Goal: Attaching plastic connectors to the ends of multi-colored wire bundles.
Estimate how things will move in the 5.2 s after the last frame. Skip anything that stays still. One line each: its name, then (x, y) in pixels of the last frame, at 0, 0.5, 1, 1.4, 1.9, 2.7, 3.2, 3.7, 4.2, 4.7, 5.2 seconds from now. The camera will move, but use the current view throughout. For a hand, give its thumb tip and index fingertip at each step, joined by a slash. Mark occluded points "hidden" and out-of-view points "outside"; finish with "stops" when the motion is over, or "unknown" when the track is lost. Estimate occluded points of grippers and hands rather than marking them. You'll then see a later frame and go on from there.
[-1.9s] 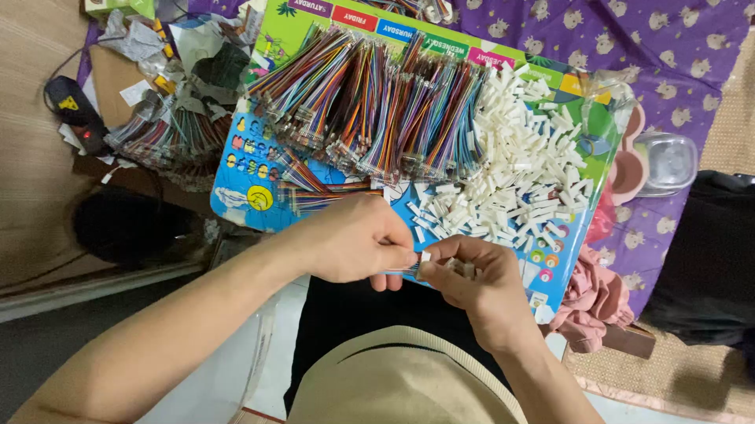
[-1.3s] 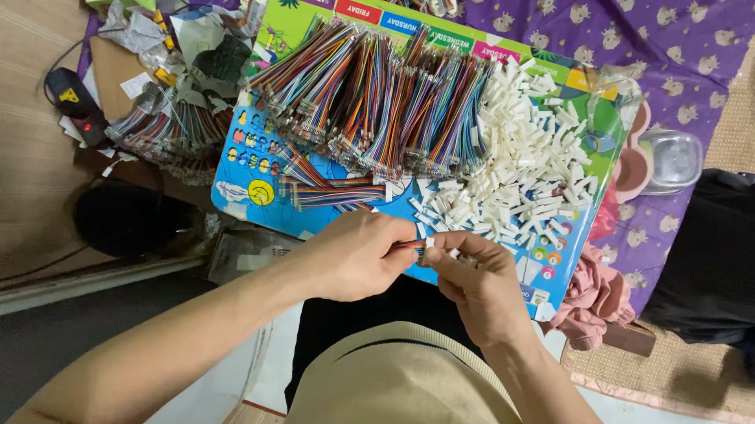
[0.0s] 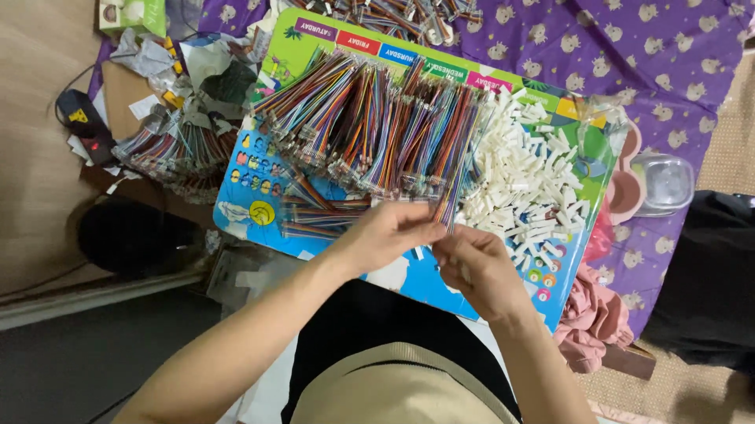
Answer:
multi-colored wire bundle: (455, 167) (423, 204) (414, 286) (409, 286) (398, 271) (392, 287) (364, 283) (360, 280) (358, 284) (358, 285) (355, 292)
handful of white plastic connectors: hidden hidden hidden hidden (480, 280) (480, 304) (481, 308) (482, 311) (483, 314) (479, 303) (476, 292)
left hand: (459, 232)/(453, 244) (440, 185)/(446, 205) (472, 252)/(452, 272) (463, 263)/(454, 271) (441, 245)/(442, 258) (439, 271)/(431, 290) (428, 286)/(417, 301) (424, 289)/(410, 300) (423, 294)/(407, 300) (422, 291)/(402, 300) (416, 289)/(402, 300)
right hand: (439, 237)/(440, 252) (425, 278)/(437, 301) (464, 216)/(447, 237) (452, 229)/(448, 250) (471, 250)/(448, 229) (457, 265)/(466, 269) (454, 281)/(445, 271) (446, 288)/(436, 274) (446, 284)/(440, 272) (443, 286)/(435, 278) (430, 284)/(432, 288)

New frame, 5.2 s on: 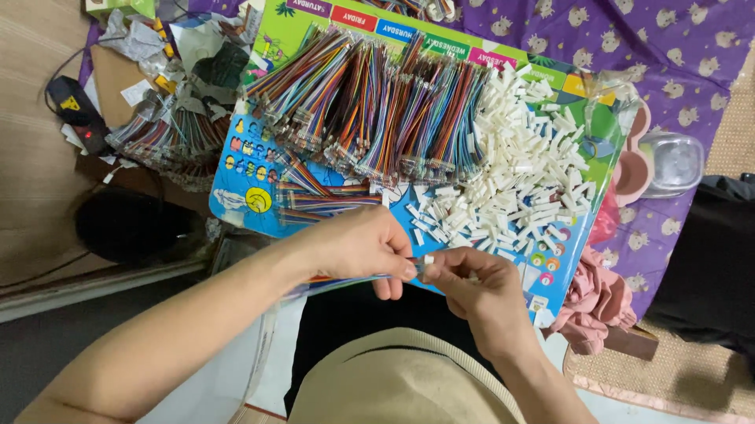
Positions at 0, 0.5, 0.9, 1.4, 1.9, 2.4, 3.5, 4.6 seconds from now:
multi-colored wire bundle: (349, 280) (345, 276) (355, 272) (344, 287) (346, 287) (350, 291) (377, 269) (363, 235)
white plastic connector: (428, 264) (430, 267) (435, 271) (429, 266) (435, 265) (434, 265) (429, 259) (443, 237)
left hand: (412, 276)/(397, 288) (416, 279)/(397, 289) (420, 281)/(415, 284) (421, 280)/(403, 292) (416, 268)/(409, 272) (408, 260)/(392, 274) (413, 277)/(392, 292) (411, 261)/(398, 267)
right hand: (426, 270)/(428, 275) (434, 276)/(428, 266) (441, 278)/(432, 269) (435, 271)/(432, 273) (441, 269)/(434, 267) (435, 266)/(433, 271) (431, 264)/(429, 264) (452, 241)/(450, 231)

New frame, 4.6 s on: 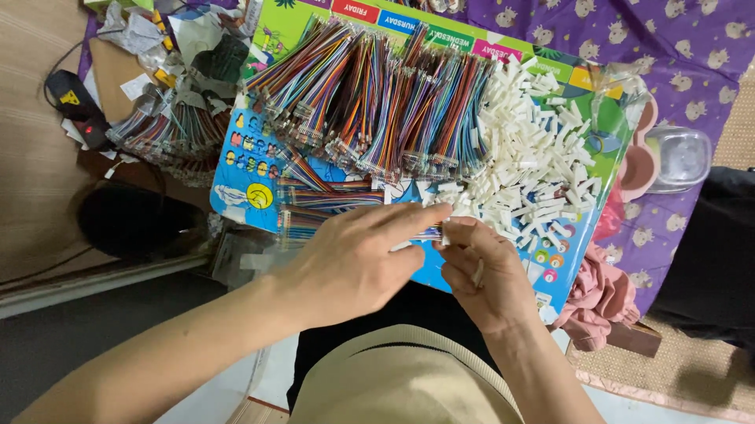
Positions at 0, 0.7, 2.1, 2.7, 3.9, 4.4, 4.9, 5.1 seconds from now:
multi-colored wire bundle: (363, 231) (367, 218) (357, 230) (311, 223) stops
multi-colored wire bundle: hidden hidden hidden (485, 117) (417, 265) (416, 277) (410, 272) (395, 278)
white plastic connector: (445, 232) (445, 230) (417, 236) hidden hidden hidden hidden hidden
left hand: (412, 257)/(399, 263) (413, 229)/(409, 235) (396, 224)/(384, 231) (398, 208)/(398, 209) (468, 232)/(452, 248) (470, 245)/(459, 256) (463, 241)/(454, 257) (449, 242)/(448, 250)
right hand: (455, 236)/(452, 226) (452, 233)/(453, 229) (435, 225)/(430, 236) (471, 151)/(456, 158) (479, 194)/(479, 237) (461, 197)/(448, 222) (454, 195)/(433, 215) (434, 200)/(420, 231)

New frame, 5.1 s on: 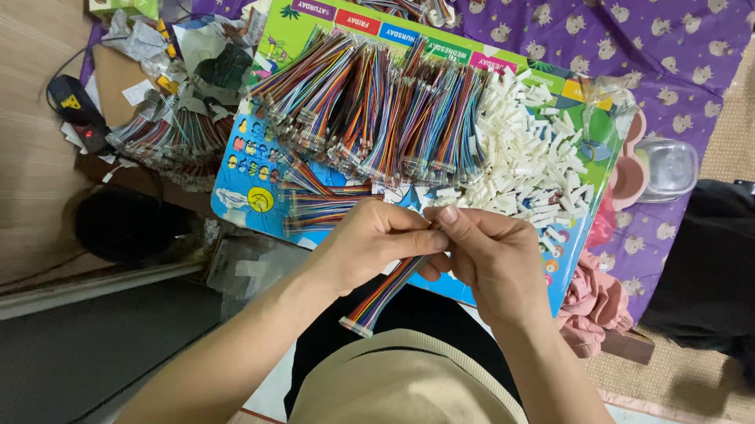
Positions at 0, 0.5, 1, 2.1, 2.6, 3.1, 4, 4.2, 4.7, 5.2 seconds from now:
multi-colored wire bundle: (395, 279) (399, 249) (383, 263) (387, 273) (370, 270) stops
white plastic connector: hidden hidden (456, 238) (454, 255) (448, 266) (446, 264) (441, 267) stops
left hand: (448, 244)/(446, 253) (435, 222)/(440, 235) (427, 246)/(427, 259) (443, 267)/(437, 281) (427, 278)/(423, 284) (423, 271)/(421, 279) (421, 277)/(415, 283) (421, 277)/(416, 283) (419, 283)/(400, 289) (420, 278)/(415, 285)
right hand: (433, 203)/(419, 234) (472, 228)/(449, 203) (463, 223)/(442, 209) (450, 264)/(441, 246) (450, 275)/(440, 257) (453, 273)/(437, 250) (445, 276)/(435, 256) (446, 276)/(434, 256) (440, 274)/(433, 262) (443, 282)/(437, 267)

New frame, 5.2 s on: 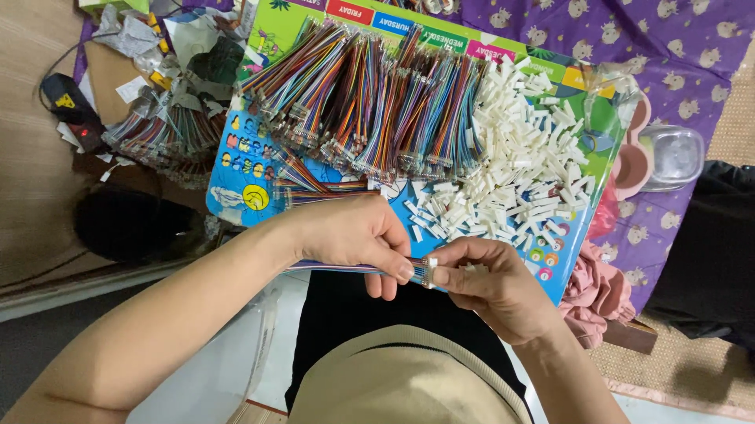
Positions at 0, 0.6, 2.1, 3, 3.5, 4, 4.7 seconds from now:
multi-colored wire bundle: (354, 267) (351, 271) (321, 212) stops
multi-colored wire bundle: hidden hidden hidden (478, 115) (457, 153) (437, 154) (427, 158)
left hand: (411, 277)/(407, 283) (413, 275)/(394, 284) (386, 207)/(392, 190) (412, 207)/(418, 211) (471, 198)/(462, 221) (466, 211)/(454, 218) (446, 205)/(458, 195)
right hand: (437, 279)/(431, 264) (425, 272)/(426, 269) (422, 158)/(451, 158) (475, 166)/(473, 165) (450, 214)/(445, 234) (442, 232)/(440, 252) (441, 236)/(438, 258)

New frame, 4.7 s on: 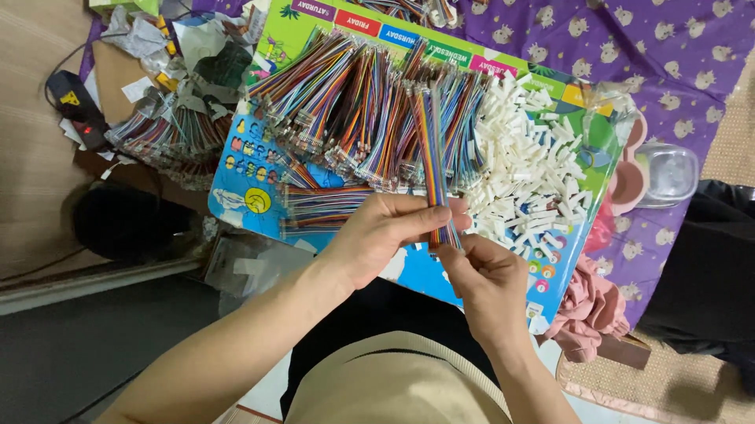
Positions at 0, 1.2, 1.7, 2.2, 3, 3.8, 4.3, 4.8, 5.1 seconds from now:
multi-colored wire bundle: (433, 168) (418, 276) (395, 254) (397, 283) (398, 267) (401, 252) (401, 254) (401, 257) (382, 282)
handful of white plastic connectors: hidden hidden (474, 253) (464, 266) hidden hidden hidden hidden hidden
left hand: (451, 216)/(463, 207) (468, 251)/(465, 256) (435, 236)/(439, 247) (444, 277)/(440, 288) (436, 259)/(437, 274) (441, 251)/(431, 276) (444, 253)/(410, 276) (441, 251)/(430, 277) (434, 263)/(431, 282)
right hand: (444, 245)/(441, 267) (465, 215)/(457, 235) (470, 235)/(454, 209) (458, 235)/(452, 235) (449, 264)/(437, 244) (464, 277)/(454, 248) (466, 256)/(455, 257) (464, 251)/(456, 269) (463, 264)/(457, 240)

